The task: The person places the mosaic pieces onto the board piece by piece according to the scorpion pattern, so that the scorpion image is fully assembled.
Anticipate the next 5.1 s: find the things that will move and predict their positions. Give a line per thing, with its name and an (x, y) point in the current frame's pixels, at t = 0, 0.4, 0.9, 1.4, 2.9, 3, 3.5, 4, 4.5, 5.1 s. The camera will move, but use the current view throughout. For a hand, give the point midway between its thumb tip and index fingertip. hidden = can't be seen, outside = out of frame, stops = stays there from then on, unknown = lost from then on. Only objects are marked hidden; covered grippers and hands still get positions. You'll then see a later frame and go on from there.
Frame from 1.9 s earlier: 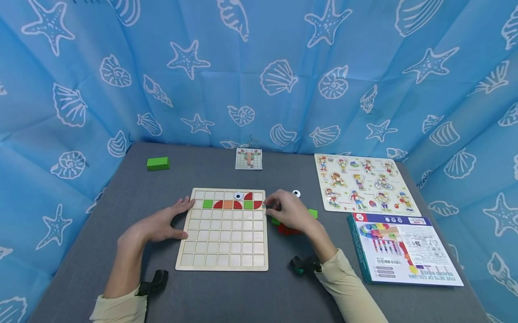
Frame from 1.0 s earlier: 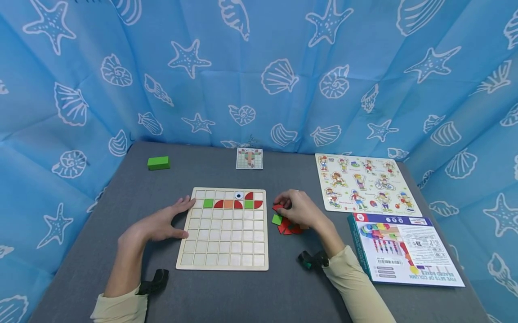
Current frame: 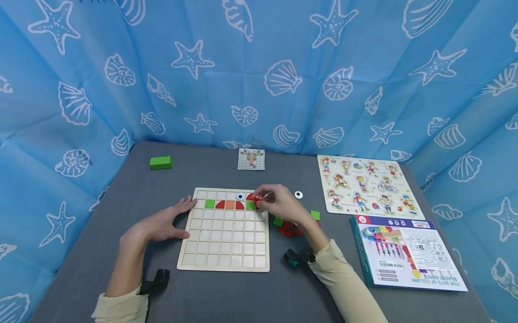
red quarter-circle tile: (257, 199) (230, 193) (212, 192) stops
red quarter-circle tile: hidden hidden (287, 216) (287, 216) (286, 215) (286, 215) (286, 213) (276, 208) (251, 207) (216, 205)
right hand: (260, 201) (234, 193) (216, 189) (212, 193) (290, 214) (291, 215) (291, 215) (279, 209) (254, 211) (220, 208)

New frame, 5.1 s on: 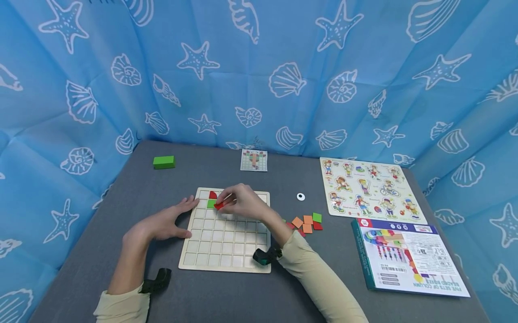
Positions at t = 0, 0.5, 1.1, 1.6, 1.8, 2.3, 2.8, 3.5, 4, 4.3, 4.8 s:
red quarter-circle tile: (219, 205) (203, 202) stops
green square tile: (280, 222) (280, 222) (280, 222) (280, 222) (280, 222) (280, 222) (280, 222) (262, 217) (228, 213) (222, 213) (221, 214)
right hand: (223, 209) (206, 206) (207, 204) (229, 208) (246, 210) (280, 220) (282, 222) (267, 217) (234, 216) (227, 216) (232, 217)

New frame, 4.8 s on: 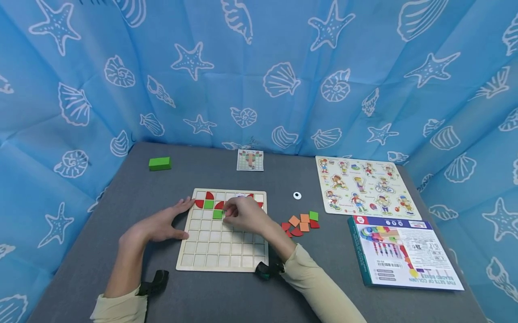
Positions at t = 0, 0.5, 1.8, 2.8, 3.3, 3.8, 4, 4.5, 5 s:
green square tile: (314, 215) (314, 215) (314, 215) (285, 208) (250, 212) (239, 215) stops
right hand: (229, 217) (273, 214) (315, 214) (291, 208) (256, 214) (244, 216) (245, 216) (262, 211) (292, 198)

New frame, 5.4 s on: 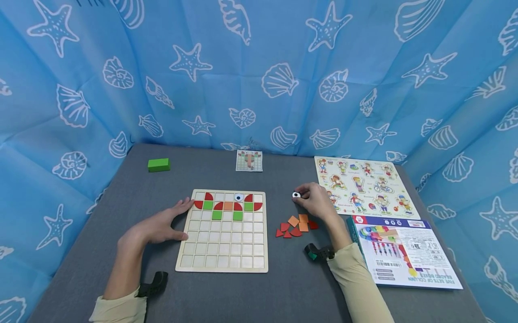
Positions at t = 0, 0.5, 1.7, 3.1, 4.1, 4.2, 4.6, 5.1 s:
round white eye tile: (296, 195) (295, 196) (228, 196) (220, 197) stops
red quarter-circle tile: (284, 227) (284, 227) (284, 227) (284, 227) (284, 227) (284, 227) (285, 226) (265, 223)
right hand: (300, 195) (298, 197) (231, 193) (227, 197) (288, 222) (289, 225) (289, 227) (272, 224)

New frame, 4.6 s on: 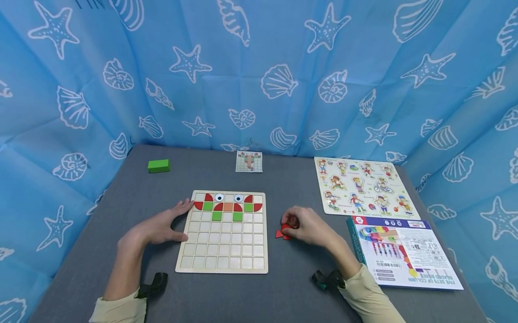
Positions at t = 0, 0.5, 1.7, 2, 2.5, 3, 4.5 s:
red quarter-circle tile: (285, 227) (265, 224) (236, 227) stops
red quarter-circle tile: (313, 225) (313, 225) (313, 225) (313, 225) (312, 226) (312, 226) (258, 219)
right hand: (289, 228) (271, 224) (243, 227) (256, 229) (287, 232) (307, 229) (263, 220)

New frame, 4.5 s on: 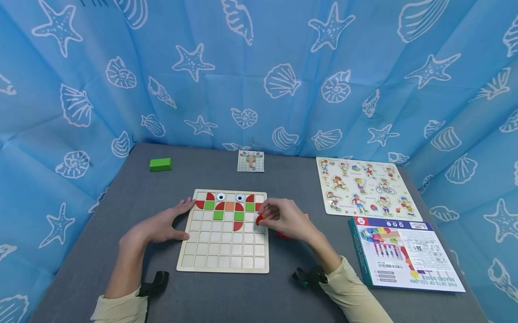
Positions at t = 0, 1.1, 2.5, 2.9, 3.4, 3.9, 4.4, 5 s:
red quarter-circle tile: (260, 219) (216, 223) stops
orange square tile: (295, 223) (295, 223) hidden hidden (294, 221) (273, 219) (238, 218) (229, 215)
right hand: (264, 220) (218, 225) (272, 227) (294, 221) (296, 222) (278, 219) (246, 220) (235, 217)

